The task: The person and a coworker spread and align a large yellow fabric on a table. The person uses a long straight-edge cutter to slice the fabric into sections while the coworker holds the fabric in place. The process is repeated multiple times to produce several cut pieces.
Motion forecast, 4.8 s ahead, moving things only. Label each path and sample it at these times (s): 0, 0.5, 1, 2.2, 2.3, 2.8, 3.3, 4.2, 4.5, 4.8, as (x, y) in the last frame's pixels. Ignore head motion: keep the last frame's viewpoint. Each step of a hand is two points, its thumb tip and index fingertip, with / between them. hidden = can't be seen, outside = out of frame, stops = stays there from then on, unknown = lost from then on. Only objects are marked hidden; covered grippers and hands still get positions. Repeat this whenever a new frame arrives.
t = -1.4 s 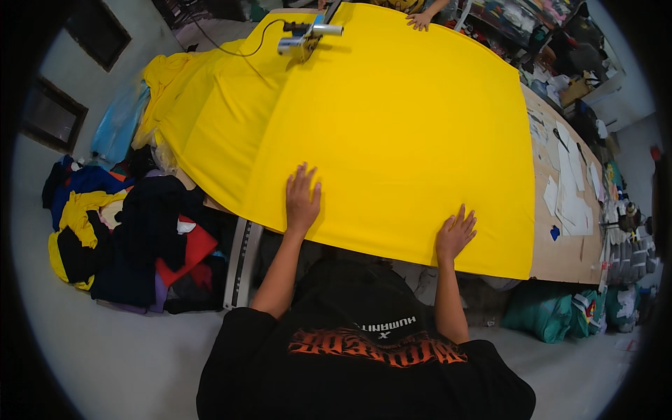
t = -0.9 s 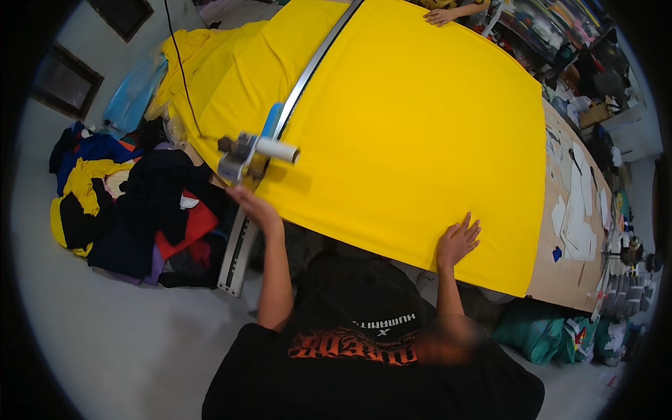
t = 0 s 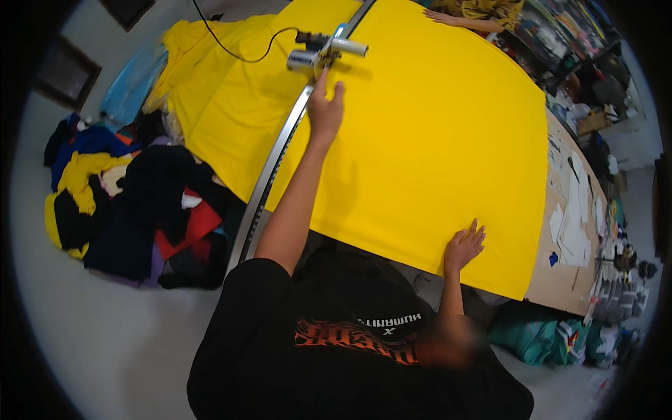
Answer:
fabric cutter machine with silver handle: (321, 50) hidden hidden hidden hidden hidden hidden outside stops
long metal straight-edge rail: (288, 131) (288, 131) (281, 162) (299, 119) (299, 122) (254, 233) stops
long loose yellow fabric: (239, 89) (239, 89) (239, 89) (239, 89) (239, 89) (214, 83) (208, 62) (434, 69) (432, 130) (487, 162)
left hand: (334, 86)/(324, 75) (300, 175)/(304, 165) (236, 234)/(243, 248) (226, 235)/(231, 256) (228, 235)/(232, 254) (246, 169)/(234, 176) (274, 113)/(278, 128) (506, 140)/(504, 116) (395, 175)/(393, 170) (351, 183)/(349, 179)
right hand: (464, 231)/(477, 221) (430, 239)/(439, 227) (313, 186)/(323, 162) (327, 113)/(328, 99) (334, 118)/(337, 101) (411, 198)/(417, 185) (304, 119)/(271, 147) (598, 297)/(592, 287) (529, 273)/(523, 273) (504, 285)/(504, 285)

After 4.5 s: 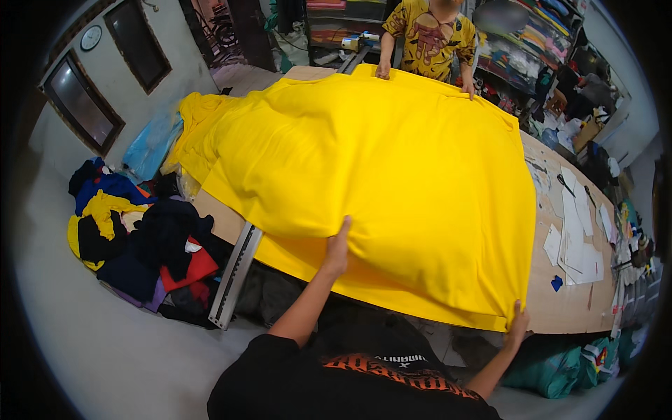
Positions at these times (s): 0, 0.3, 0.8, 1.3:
long loose yellow fabric: (373, 173) (416, 190) (490, 223) (476, 221)
left hand: (351, 218)/(354, 217) (321, 231)/(323, 229) (295, 206)/(298, 210) (294, 234)/(290, 238)
right hand: (519, 303)/(514, 305) (496, 322)/(499, 323) (545, 303)/(541, 306) (501, 325)/(502, 329)

